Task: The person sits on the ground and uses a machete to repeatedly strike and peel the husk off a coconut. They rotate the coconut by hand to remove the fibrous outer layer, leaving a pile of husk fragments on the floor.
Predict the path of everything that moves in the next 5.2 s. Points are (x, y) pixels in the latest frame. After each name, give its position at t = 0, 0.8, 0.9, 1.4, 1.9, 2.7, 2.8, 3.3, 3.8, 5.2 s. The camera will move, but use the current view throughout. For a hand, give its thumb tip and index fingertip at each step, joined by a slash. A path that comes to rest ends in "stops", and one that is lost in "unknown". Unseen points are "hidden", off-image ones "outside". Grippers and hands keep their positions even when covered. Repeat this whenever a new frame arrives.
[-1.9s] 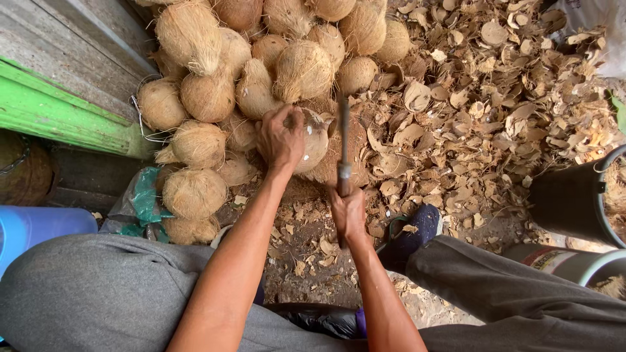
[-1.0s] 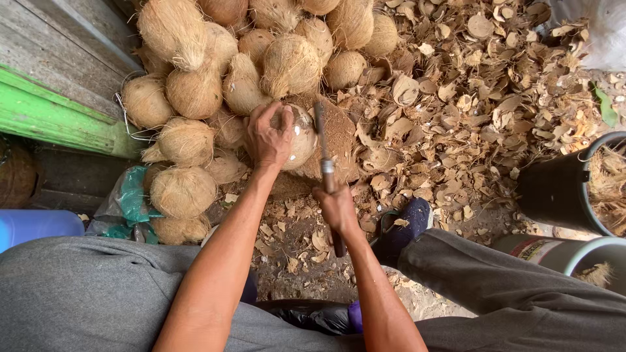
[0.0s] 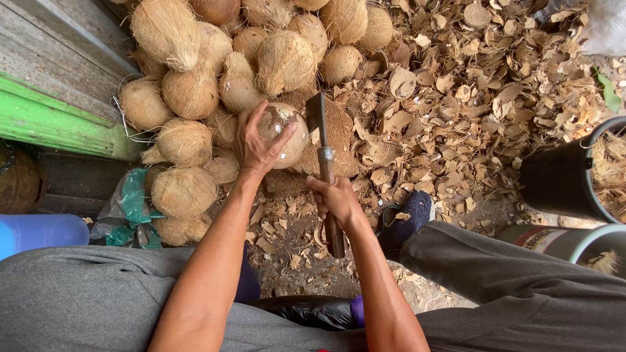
round brown coconut with white chips: (280, 134) (287, 136) (287, 134) (287, 135) (283, 131) (291, 129) (296, 129) (301, 128) (297, 131) (285, 140)
machete with wooden handle: (326, 156) (360, 152) (342, 159) (330, 162) (337, 161) (336, 163) (333, 165) (337, 161) (332, 168) (337, 164)
left hand: (294, 131)/(265, 105) (296, 124)/(262, 110) (297, 126)/(267, 105) (298, 131)/(275, 101) (302, 146)/(264, 103) (299, 107)/(280, 97) (297, 102)/(281, 99) (306, 103)/(288, 99) (304, 104)/(291, 101) (278, 123)/(264, 110)
right hand: (306, 185)/(308, 196) (333, 169)/(335, 186) (320, 175)/(323, 191) (319, 175)/(324, 189) (324, 181)/(326, 192) (325, 181)/(323, 191) (322, 182)/(322, 193) (319, 182)/(328, 197) (320, 190)/(322, 198) (319, 184)/(322, 196)

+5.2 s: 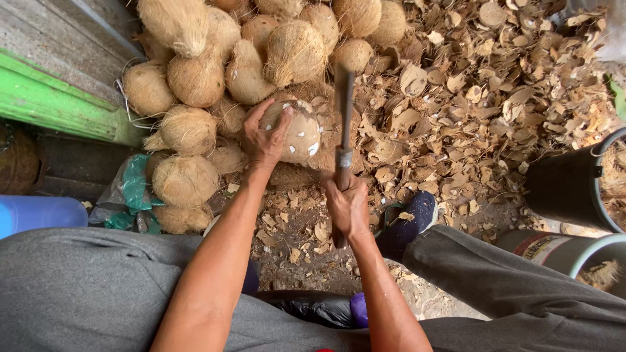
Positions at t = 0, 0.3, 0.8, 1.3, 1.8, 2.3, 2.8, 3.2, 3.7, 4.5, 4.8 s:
round brown coconut with white chips: (291, 130) (297, 129) (294, 129) (287, 125) (290, 125) (294, 129) (289, 132) (285, 122) (301, 123) stops
left hand: (286, 112)/(272, 98) (294, 114)/(281, 103) (308, 135)/(278, 99) (281, 102)/(257, 99) (287, 98)/(273, 93) (288, 102)/(275, 95) (302, 131)/(265, 109) (292, 99)/(272, 86) (302, 81)/(295, 83) (306, 86)/(301, 87) (305, 85)/(301, 87)
right hand: (325, 177)/(328, 190) (322, 187)/(328, 199) (330, 177)/(334, 191) (321, 181)/(329, 194) (324, 184)/(326, 189) (330, 177)/(328, 185) (325, 180)/(331, 191) (321, 181)/(329, 190) (333, 173)/(339, 190) (332, 177)/(337, 190) (336, 178)/(348, 182)

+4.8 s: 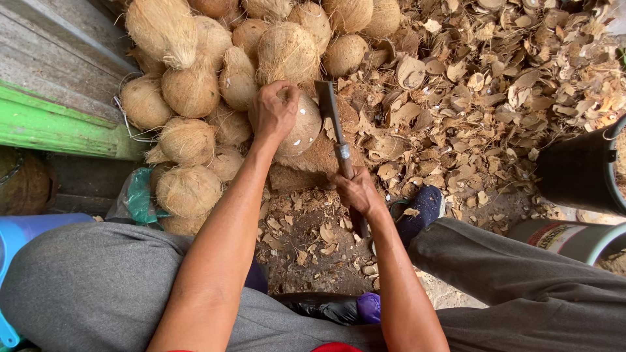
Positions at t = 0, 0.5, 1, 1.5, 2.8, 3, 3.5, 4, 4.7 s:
round brown coconut with white chips: (296, 124) (280, 131) (282, 115) (281, 139) (292, 132) (279, 128) (289, 135) (292, 134) (291, 141)
machete with wooden handle: (342, 153) (329, 161) (337, 153) (331, 168) (344, 156) (347, 152) (342, 154) (340, 161) (349, 152)
left hand: (294, 89)/(290, 91) (285, 107)/(261, 105) (284, 126)/(250, 79) (292, 115)/(265, 103) (298, 109)/(287, 104) (279, 115)/(274, 103) (287, 104)/(284, 113) (284, 98)/(280, 118) (302, 144)/(296, 110)
right hand: (329, 176)/(342, 180) (314, 187)/(326, 193) (321, 179)/(328, 183) (318, 188)/(327, 185) (332, 174)/(335, 190) (335, 170)/(338, 183) (330, 174)/(334, 188) (328, 176)/(335, 192) (336, 170)/(338, 179)

